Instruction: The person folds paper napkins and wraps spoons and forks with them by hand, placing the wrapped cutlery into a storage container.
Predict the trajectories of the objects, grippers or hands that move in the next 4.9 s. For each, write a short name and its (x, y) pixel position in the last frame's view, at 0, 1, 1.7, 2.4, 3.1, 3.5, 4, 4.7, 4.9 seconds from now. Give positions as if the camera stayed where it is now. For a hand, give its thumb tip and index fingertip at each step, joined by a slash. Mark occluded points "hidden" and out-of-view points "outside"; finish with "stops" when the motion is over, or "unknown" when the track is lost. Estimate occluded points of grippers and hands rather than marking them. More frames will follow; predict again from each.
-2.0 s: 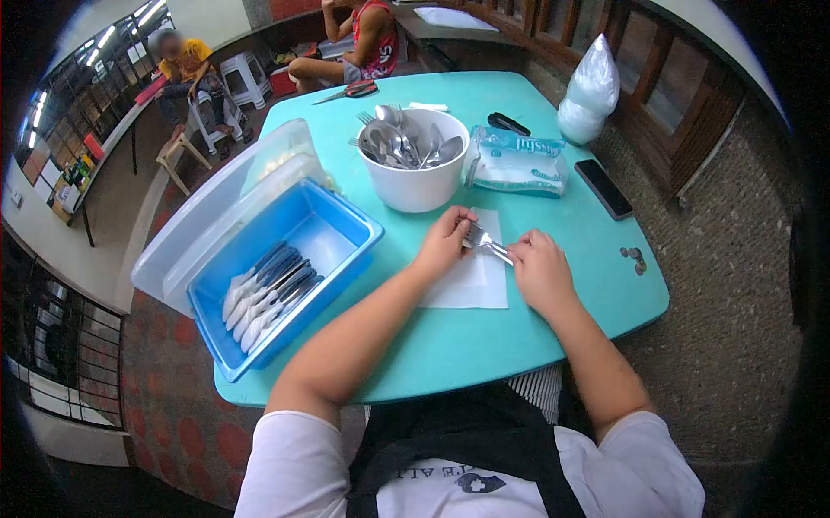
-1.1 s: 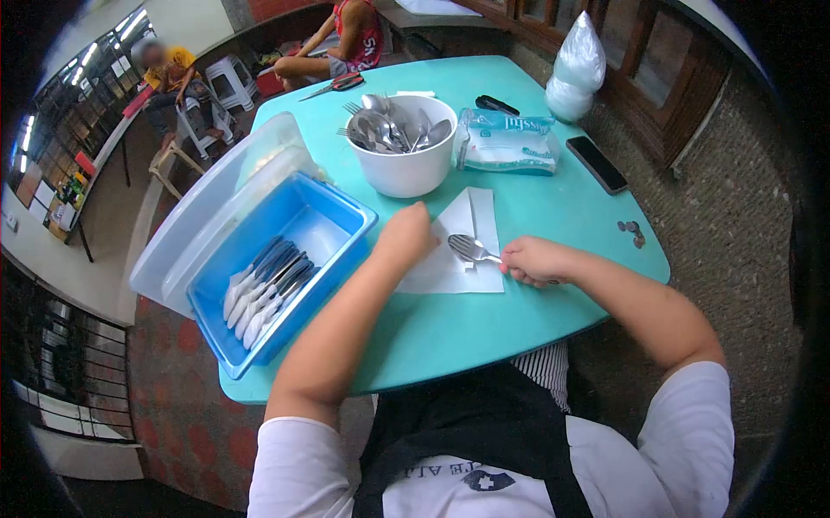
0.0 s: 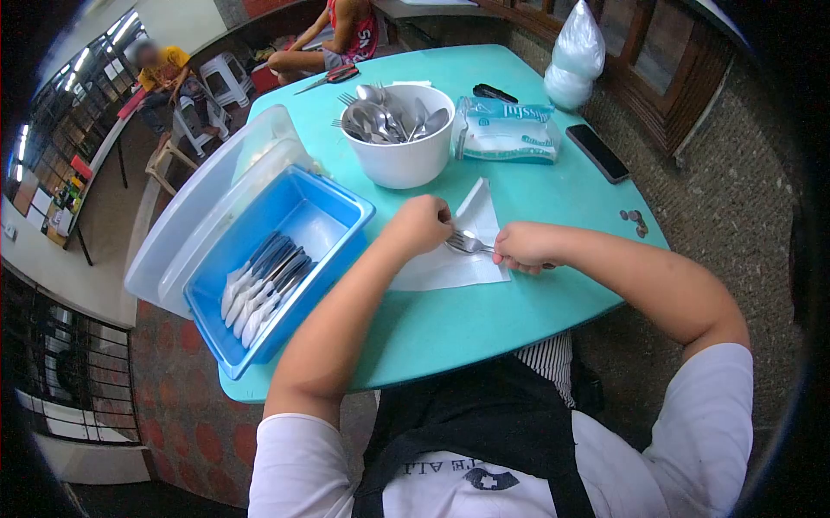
metal spoon and fork pair: (492, 250) (488, 249) (484, 251) (482, 248) (476, 248) (486, 270) (476, 256) stops
white paper napkin: (458, 250) (454, 240) (451, 237) (448, 227) (429, 223) (436, 274) (429, 255) (430, 235) (425, 251)
left hand: (449, 227)/(441, 222) (448, 237)/(442, 228) (448, 235)/(444, 231) (443, 222)/(439, 215) (422, 218)/(421, 212) (440, 233)/(436, 232) (434, 220)/(428, 225) (425, 228)/(422, 225) (431, 224)/(425, 224)
right hand: (499, 254)/(501, 265) (500, 256)/(500, 263) (501, 261)/(496, 266) (492, 260)/(484, 263) outside/(363, 490) (455, 225)/(422, 195) (433, 216)/(443, 210) (484, 135)/(488, 130) (432, 195)/(427, 184)

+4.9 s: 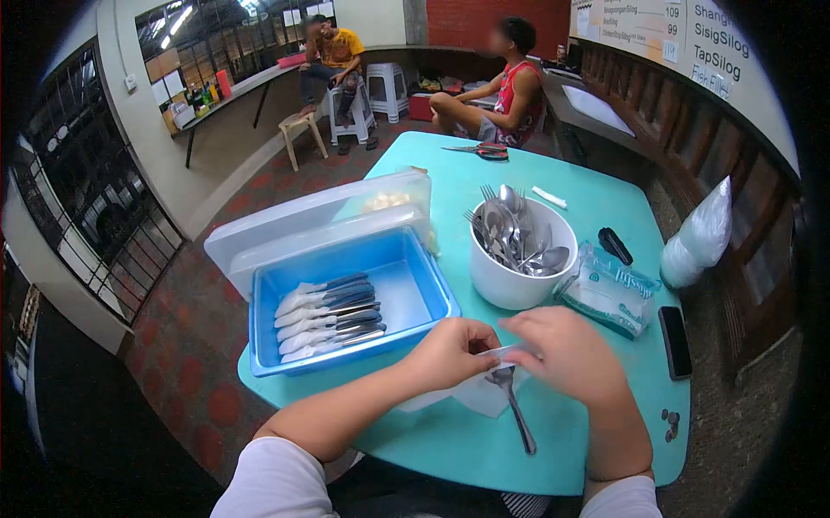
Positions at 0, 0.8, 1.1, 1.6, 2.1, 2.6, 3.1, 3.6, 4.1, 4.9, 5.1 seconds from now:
metal spoon and fork pair: (516, 408) (493, 357) (507, 358) (531, 360) (529, 378) (530, 385) (559, 399) (550, 418) (553, 415) (536, 287) (528, 256)
white paper napkin: (482, 383) (482, 366) (490, 341) (495, 343) (503, 357) (492, 365) (507, 388) (505, 412) (507, 413) (498, 306) (490, 291)
left hand: (501, 362)/(497, 358) (490, 341)/(503, 326) (477, 333)/(491, 324) (468, 321)/(478, 319) (478, 339)/(488, 337) (483, 340)/(491, 341) (491, 338)/(495, 338) (498, 390)/(499, 383) (498, 389)/(504, 381) (463, 293)/(464, 292) (456, 282)/(458, 283)
right hand: (517, 343)/(519, 331) (513, 359)/(513, 354) (497, 372)/(490, 366) (524, 334)/(526, 318) (503, 337)/(493, 324) (507, 348)/(517, 348) (520, 368)/(536, 367) (506, 397)/(518, 394) (512, 393)/(530, 389) (574, 308)/(579, 301) (567, 326)/(570, 309)

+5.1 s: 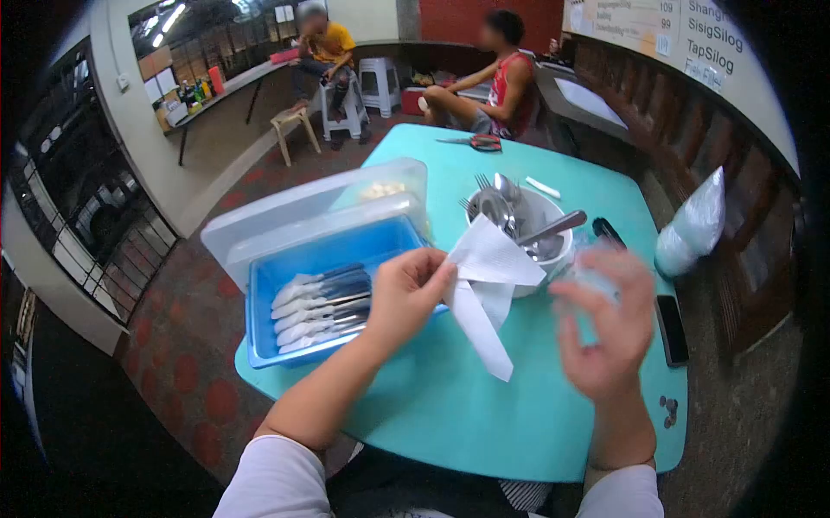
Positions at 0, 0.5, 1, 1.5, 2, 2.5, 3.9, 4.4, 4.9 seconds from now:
metal spoon and fork pair: (524, 241) (523, 244) (522, 233) (499, 193) (472, 176) (516, 222) (457, 185) (483, 221) (496, 274)
white paper napkin: (488, 276) (496, 264) (494, 257) (464, 242) (445, 226) (482, 260) (436, 215) (463, 239) (462, 286)
left hand: (453, 268)/(455, 268) (465, 276)/(462, 280) (460, 272)/(459, 277) (419, 259)/(421, 258) (386, 253)/(385, 244) (411, 275)/(409, 262) (405, 236)/(407, 238) (429, 251)/(427, 256) (441, 279)/(440, 279)
right hand: (566, 306)/(569, 288) (477, 323)/(472, 298) (486, 318)/(478, 301) (436, 379)/(427, 357) (414, 266)/(388, 245) (454, 290)/(421, 254) (425, 286)/(415, 270) (458, 286)/(457, 287) (461, 278)/(471, 267)

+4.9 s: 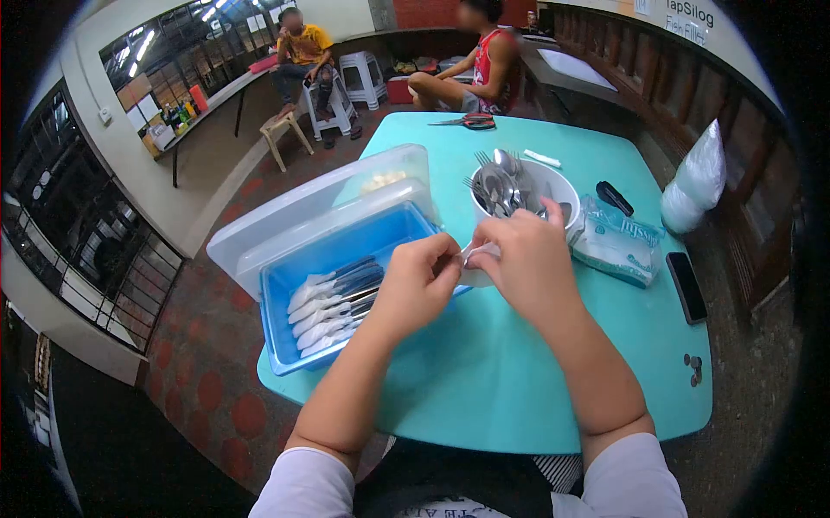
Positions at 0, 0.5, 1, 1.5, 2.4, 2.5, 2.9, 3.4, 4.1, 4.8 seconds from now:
metal spoon and fork pair: (511, 247) (526, 292) (548, 281) (552, 295) (587, 295) (585, 299) (582, 292) (584, 293) (570, 320) (556, 260)
white paper napkin: (479, 264) (501, 294) (520, 272) (527, 285) (562, 302) (563, 304) (560, 300) (562, 302) (557, 319) (541, 274)
left hand: (456, 260)/(455, 260) (473, 278)/(469, 278) (489, 273)/(485, 273) (495, 282)/(491, 282) (537, 306)/(531, 311) (532, 308)/(526, 312) (537, 307)/(532, 312) (543, 310)/(534, 310) (548, 324)/(536, 314) (521, 294)/(509, 291)
right hand: (477, 256)/(485, 244) (490, 283)/(497, 269) (686, 276)/(706, 249) (678, 292)/(706, 262) (528, 332)/(514, 326) (528, 332)/(515, 323) (538, 316)/(520, 316) (552, 314)/(536, 301) (546, 340)/(538, 318) (564, 331)/(560, 321)

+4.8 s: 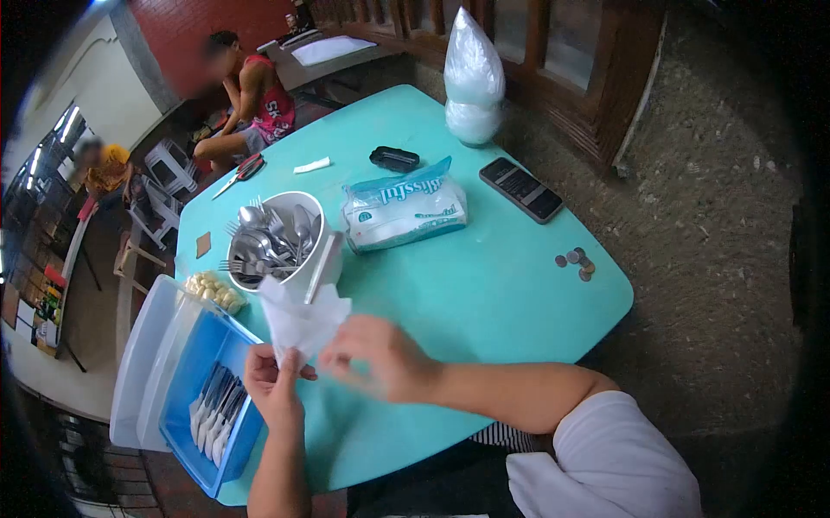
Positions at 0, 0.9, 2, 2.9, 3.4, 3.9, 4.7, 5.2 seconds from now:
metal spoon and fork pair: (310, 295) (359, 314) (351, 383) (385, 317) (397, 351) (394, 343) (367, 330) hidden
white paper napkin: (302, 319) (318, 328) (321, 379) (318, 335) hidden hidden (346, 348) hidden
left hand: (292, 351)/(283, 353) (312, 360)/(303, 362) (301, 386)/(296, 380) (320, 367)/(310, 320) (346, 384)/(340, 379) (346, 393)/(343, 381) (346, 361)/(339, 346) (340, 356)/(333, 340)
right hand: (335, 370)/(326, 362) (344, 361)/(338, 358) (330, 374)/(326, 379) (339, 337)/(346, 344) (361, 383)/(367, 385) (368, 374)/(366, 376) (354, 349)/(361, 340) (355, 346)/(352, 342)

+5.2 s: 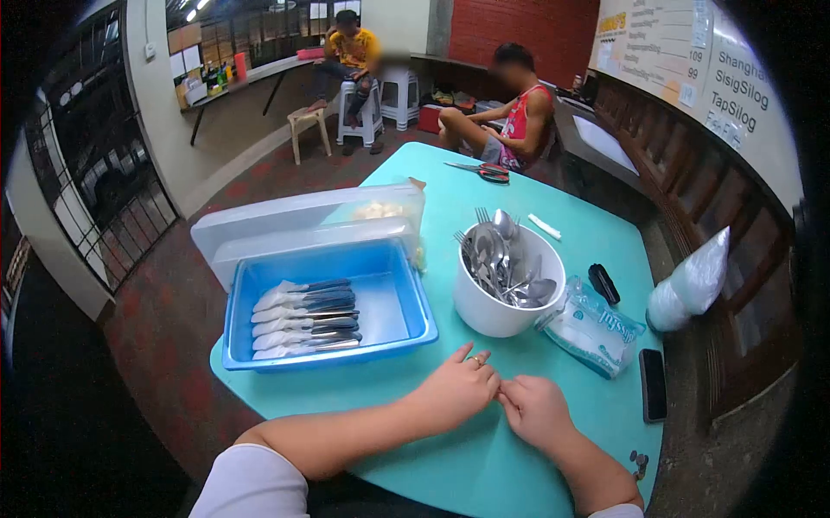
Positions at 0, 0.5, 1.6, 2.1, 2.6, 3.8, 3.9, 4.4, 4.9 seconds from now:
metal spoon and fork pair: hidden hidden (504, 387) (507, 386) (510, 393) (502, 387) (501, 386) (379, 332) (284, 280)
white paper napkin: hidden hidden (501, 385) (500, 385) (504, 393) (496, 386) (495, 385) (363, 334) (266, 284)
left hand: (482, 393)/(490, 378) (484, 392)/(488, 380) (478, 392)/(491, 376) (493, 394)/(499, 375) (494, 397)/(495, 388) (491, 394)/(497, 377) (485, 398)/(491, 380) (481, 359)/(490, 337) (427, 395)/(424, 372)
right hand: (502, 397)/(503, 392) (499, 390)/(497, 397) (504, 391)/(505, 385) (506, 390)/(507, 387) (510, 398)/(511, 397) (508, 390)/(511, 386) (504, 391)/(509, 387) (516, 352)/(517, 365) (287, 285)/(288, 283)

